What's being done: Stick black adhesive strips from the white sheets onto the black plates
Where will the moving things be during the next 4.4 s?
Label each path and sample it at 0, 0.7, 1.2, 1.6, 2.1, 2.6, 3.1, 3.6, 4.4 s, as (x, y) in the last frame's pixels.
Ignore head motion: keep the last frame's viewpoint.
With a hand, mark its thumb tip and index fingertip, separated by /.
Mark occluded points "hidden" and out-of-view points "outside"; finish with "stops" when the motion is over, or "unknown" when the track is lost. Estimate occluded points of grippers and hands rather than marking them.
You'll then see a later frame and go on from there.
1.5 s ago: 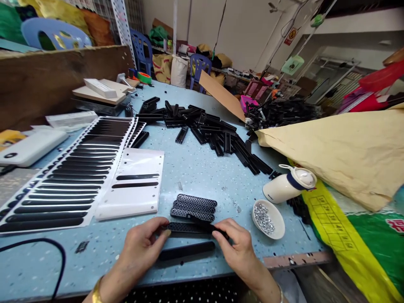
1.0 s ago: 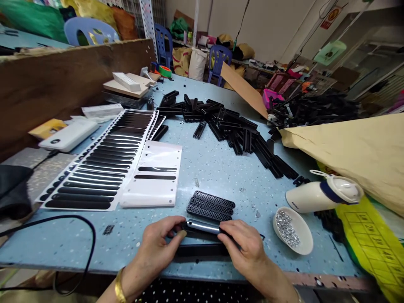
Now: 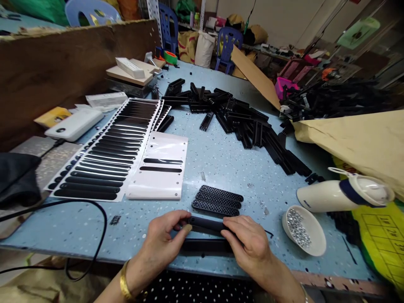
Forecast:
left hand: (188, 223)/(192, 216) (188, 223)/(192, 216) (189, 223)/(194, 216) (189, 223)/(193, 216) (189, 223)/(193, 216) (189, 222)/(194, 215) (190, 222)/(196, 216) (194, 223)/(194, 212) (195, 215)/(195, 220)

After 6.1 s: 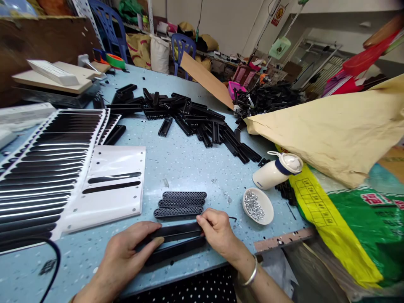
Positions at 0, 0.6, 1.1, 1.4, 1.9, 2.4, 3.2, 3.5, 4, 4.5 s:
black adhesive strip: (175, 230) (176, 231) (171, 239) hidden hidden hidden hidden hidden (178, 240) (178, 240)
black plastic plate: (175, 235) (175, 235) (164, 251) hidden hidden hidden hidden hidden (178, 242) (178, 242)
folded white backing sheet with two strips: (109, 185) (109, 185) (109, 185) (101, 218) (112, 130) (64, 157) (59, 152) stops
long white sheet of black strips: (44, 170) (44, 170) (44, 170) (44, 170) (52, 208) (118, 225) (123, 179) (114, 194) (119, 211) (122, 205)
left hand: (159, 237)/(162, 228) (155, 244)/(160, 230) (63, 260)/(96, 242) outside/(48, 285) (52, 301)/(43, 266) outside outside outside outside outside
right hand: (199, 215)/(201, 229) (202, 216)/(207, 235) (164, 247)/(155, 249) (115, 250)/(105, 250) (115, 150)/(104, 139) (68, 188)/(59, 163) (108, 240)/(108, 243) (114, 260)/(89, 278) outside outside

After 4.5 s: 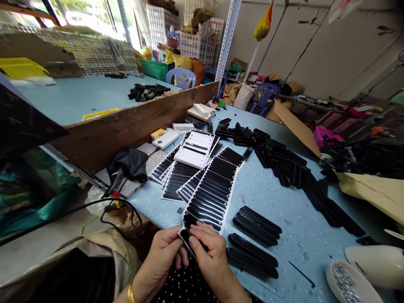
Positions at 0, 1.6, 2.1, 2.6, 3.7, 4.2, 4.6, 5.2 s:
long white sheet of black strips: (212, 194) (210, 181) stops
black adhesive strip: (193, 244) (247, 255) (263, 252) (280, 246) (259, 226) stops
left hand: (194, 235)/(194, 242) (218, 247)/(212, 246) (244, 236)/(237, 241) (239, 226)/(238, 222) (240, 220)/(243, 219) (240, 219)/(244, 218) (240, 219)/(244, 218) (241, 219)/(246, 216)
right hand: (192, 237)/(184, 232) (246, 265)/(242, 247) (288, 279)/(283, 266) (286, 255)/(281, 248) (271, 236)/(265, 228) stops

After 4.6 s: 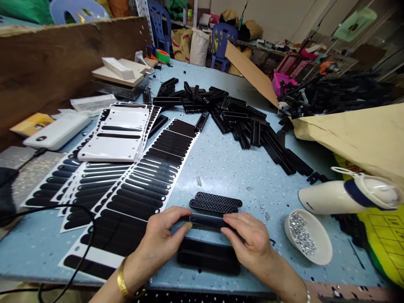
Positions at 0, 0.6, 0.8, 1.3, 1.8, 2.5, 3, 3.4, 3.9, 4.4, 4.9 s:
thin black pick tool: (272, 241) (272, 241) (272, 241) (272, 241) (269, 236) (265, 231) (261, 235) (264, 232) (247, 229) (244, 228) (242, 227)
left hand: (188, 221)/(194, 216) (189, 221)/(196, 213) (190, 221)/(199, 219) (190, 221)/(201, 221) (191, 221)/(198, 218) (195, 229)/(203, 216) (221, 226)/(228, 233) (221, 234)/(230, 239) (226, 228)/(235, 229) stops
right hand: (226, 227)/(221, 221) (225, 226)/(220, 221) (225, 226)/(220, 221) (226, 225)/(219, 220) (233, 231)/(231, 217) (274, 239)/(264, 244) (273, 242)/(261, 243) (268, 238)/(260, 237) (253, 232)/(247, 239) (248, 229)/(243, 236) (241, 227)/(241, 238)

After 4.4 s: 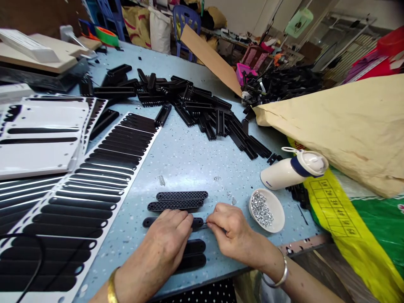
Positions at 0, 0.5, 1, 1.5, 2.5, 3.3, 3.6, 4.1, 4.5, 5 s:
thin black pick tool: (206, 223) (202, 223) (224, 207) hidden hidden hidden hidden hidden hidden hidden
left hand: (188, 229)/(199, 224) (188, 226)/(201, 224) (189, 225)/(199, 225) (167, 235)/(180, 230) (146, 231)/(158, 232) (145, 233)/(158, 228) (148, 232)/(160, 229) stops
right hand: (212, 222)/(207, 230) (204, 223)/(204, 234) (228, 218)/(217, 210) (203, 220)/(203, 227) (187, 212)/(193, 223) (200, 209)/(205, 217) (202, 210)/(209, 219) stops

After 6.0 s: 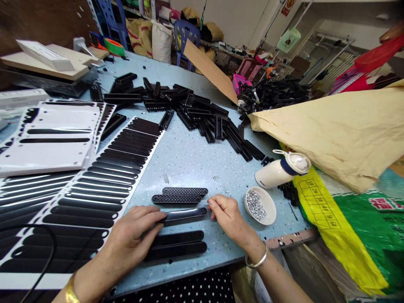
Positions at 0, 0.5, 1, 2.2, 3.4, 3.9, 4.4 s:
black plastic plate: (180, 218) (179, 223) (179, 227) (182, 230) stops
long white sheet of black strips: (98, 183) (98, 183) (98, 183) (102, 228) (91, 222) (75, 230) (87, 224)
black adhesive strip: (180, 215) (179, 220) (179, 224) (182, 227) stops
black adhesive strip: hidden hidden hidden outside outside outside (116, 197)
left hand: (160, 222)/(167, 216) (168, 222)/(170, 218) (133, 249)/(141, 233) outside outside outside outside
right hand: (208, 202)/(206, 212) (193, 213)/(202, 226) (186, 218)/(183, 222) outside outside outside (116, 208)/(128, 193)

